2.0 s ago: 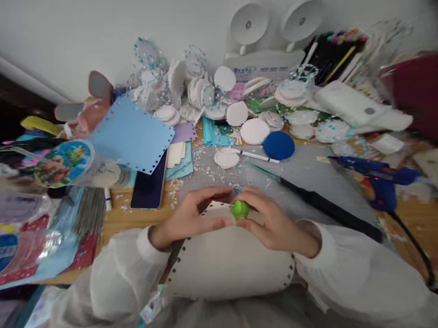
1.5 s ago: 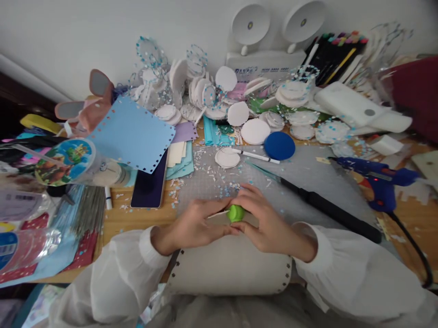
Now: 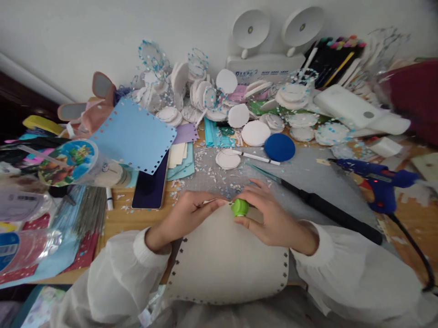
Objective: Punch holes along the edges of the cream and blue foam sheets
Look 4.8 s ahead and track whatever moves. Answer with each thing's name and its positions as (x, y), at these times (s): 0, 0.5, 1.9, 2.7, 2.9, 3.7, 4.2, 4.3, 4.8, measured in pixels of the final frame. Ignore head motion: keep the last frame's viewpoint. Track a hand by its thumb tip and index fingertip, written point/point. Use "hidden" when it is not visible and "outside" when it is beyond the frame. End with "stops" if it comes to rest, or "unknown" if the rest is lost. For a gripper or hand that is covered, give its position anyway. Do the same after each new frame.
cream foam sheet: (229, 253) (232, 252) (231, 254) (231, 254) (233, 256) (239, 273) (233, 273) (231, 273) (231, 277)
small green hole punch: (240, 208) (245, 207) (242, 207) (238, 209) (239, 208) (240, 212) (239, 215) (238, 214) (240, 219)
left hand: (223, 202)/(230, 204) (209, 178)/(227, 202) (225, 205)/(226, 200) (226, 206)/(229, 207) (233, 216)/(231, 194) (243, 222)/(230, 208) (216, 217)/(210, 218) (214, 216)/(209, 216) (244, 234)/(228, 217)
right hand: (236, 217)/(236, 207) (241, 215)/(235, 200) (237, 215)/(233, 202) (233, 217)/(233, 209) (233, 214)/(234, 207) (241, 218)/(241, 215) (232, 227)/(233, 212) (231, 226)/(232, 212) (240, 225)/(238, 221)

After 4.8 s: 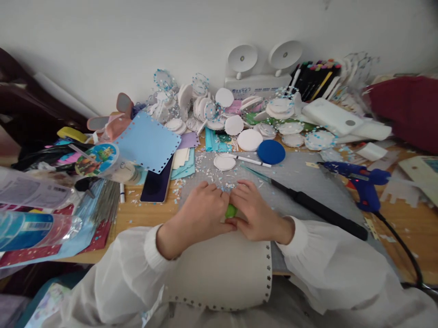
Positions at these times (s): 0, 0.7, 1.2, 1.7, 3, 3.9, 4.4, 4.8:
cream foam sheet: (220, 259) (216, 254) (215, 257) (215, 257) (211, 257) (206, 257) (205, 256) (203, 252)
small green hole punch: (231, 210) (230, 206) (231, 208) (230, 207) (232, 210) (231, 208) (230, 208) (239, 184)
left hand: (234, 224)/(221, 208) (209, 208)/(204, 210) (233, 223)/(221, 206) (230, 222)/(220, 205) (235, 222)/(224, 205) (233, 224)/(222, 205) (228, 221)/(219, 206) (216, 211)/(216, 203)
right hand: (231, 216)/(229, 212) (225, 217)/(225, 203) (229, 213)/(230, 207) (227, 213)/(228, 207) (233, 211)/(230, 210) (232, 214)/(229, 209) (226, 216)/(226, 208) (238, 185)/(232, 186)

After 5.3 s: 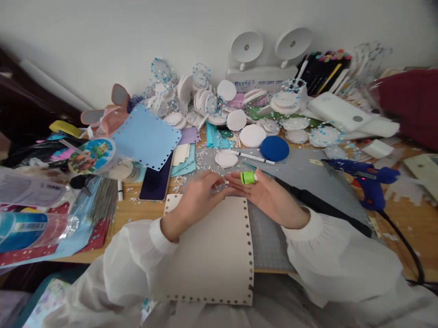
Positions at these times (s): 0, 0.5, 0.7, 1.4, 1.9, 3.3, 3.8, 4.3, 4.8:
small green hole punch: (248, 178) (249, 175) (251, 173) (243, 185) (235, 197) (231, 203) (237, 200) (234, 206) (235, 202)
left hand: (230, 189)/(222, 186) (219, 176)/(222, 175) (217, 176)/(221, 174) (220, 197)/(218, 200) (222, 197)/(221, 201) (241, 221)/(225, 200) (238, 224)/(218, 201) (243, 223)/(225, 204) (241, 224)/(221, 201)
right hand: (257, 167)/(235, 174) (257, 168)/(237, 171) (258, 169)/(242, 168) (239, 196)/(237, 179) (231, 210)/(228, 193) (230, 209)/(229, 204) (232, 210)/(232, 198) (234, 212)/(232, 206) (231, 210)/(230, 202)

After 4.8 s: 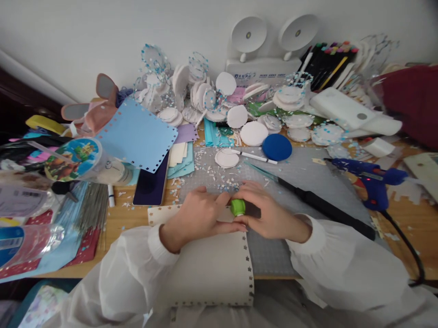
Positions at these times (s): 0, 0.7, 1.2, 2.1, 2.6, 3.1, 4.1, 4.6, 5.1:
small green hole punch: (238, 207) (238, 211) (238, 211) (237, 205) (236, 209) (234, 211) (234, 214) (234, 220) (234, 220)
teal tweezers: (264, 172) (264, 172) (264, 172) (264, 172) (264, 172) (264, 172) (264, 172) (262, 171) (260, 188)
left hand: (246, 231)/(224, 206) (248, 237)/(225, 210) (247, 232)/(227, 214) (241, 224)/(223, 205) (228, 207)/(219, 212) (236, 225)/(228, 210) (231, 222)/(231, 210) (232, 225)/(230, 215) (233, 225)/(227, 217)
right hand: (235, 215)/(233, 207) (235, 217)/(234, 210) (237, 217)/(234, 213) (231, 217)/(232, 200) (233, 215)/(236, 203) (235, 213)/(232, 217) (250, 181)/(246, 178) (261, 173)/(263, 170) (258, 188)/(257, 183)

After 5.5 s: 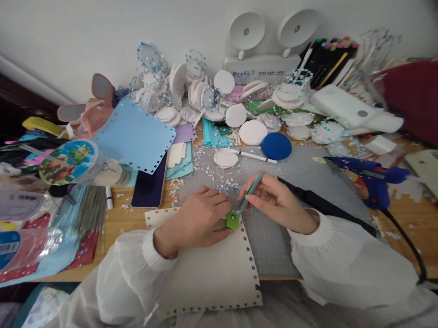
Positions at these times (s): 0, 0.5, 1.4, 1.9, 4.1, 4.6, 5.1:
cream foam sheet: (205, 261) (205, 261) (204, 259) (206, 259) (215, 257) (216, 256) (220, 257)
small green hole punch: (233, 220) (232, 222) (232, 220) (234, 218) (233, 204) (233, 205) (235, 200)
teal tweezers: (250, 193) (244, 195) (260, 174) (261, 171) (254, 175) stops
right hand: (247, 196)/(246, 193) (243, 193)/(244, 193) (258, 176)/(261, 173) (259, 174)/(261, 172) (235, 210)/(227, 200) (235, 211)/(226, 201) (235, 210)/(229, 195)

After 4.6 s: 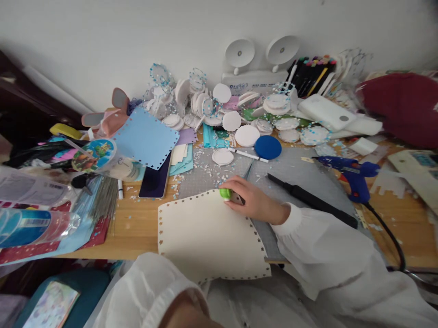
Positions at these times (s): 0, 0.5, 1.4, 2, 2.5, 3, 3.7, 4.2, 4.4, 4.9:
cream foam sheet: (209, 237) (213, 237) (211, 244) (228, 241) (227, 241) (227, 240) (228, 240) (229, 240) (227, 240) (215, 239)
small green hole punch: (226, 194) (227, 190) (271, 160) (269, 164) stops
right hand: (228, 201)/(219, 191) (228, 199)/(222, 185) (265, 166)/(268, 155) (242, 210)/(241, 213) (236, 217)/(230, 213) (242, 215)/(228, 214) (237, 234)/(222, 216) (265, 238)/(257, 214) (265, 241)/(254, 218) (254, 249)/(245, 227)

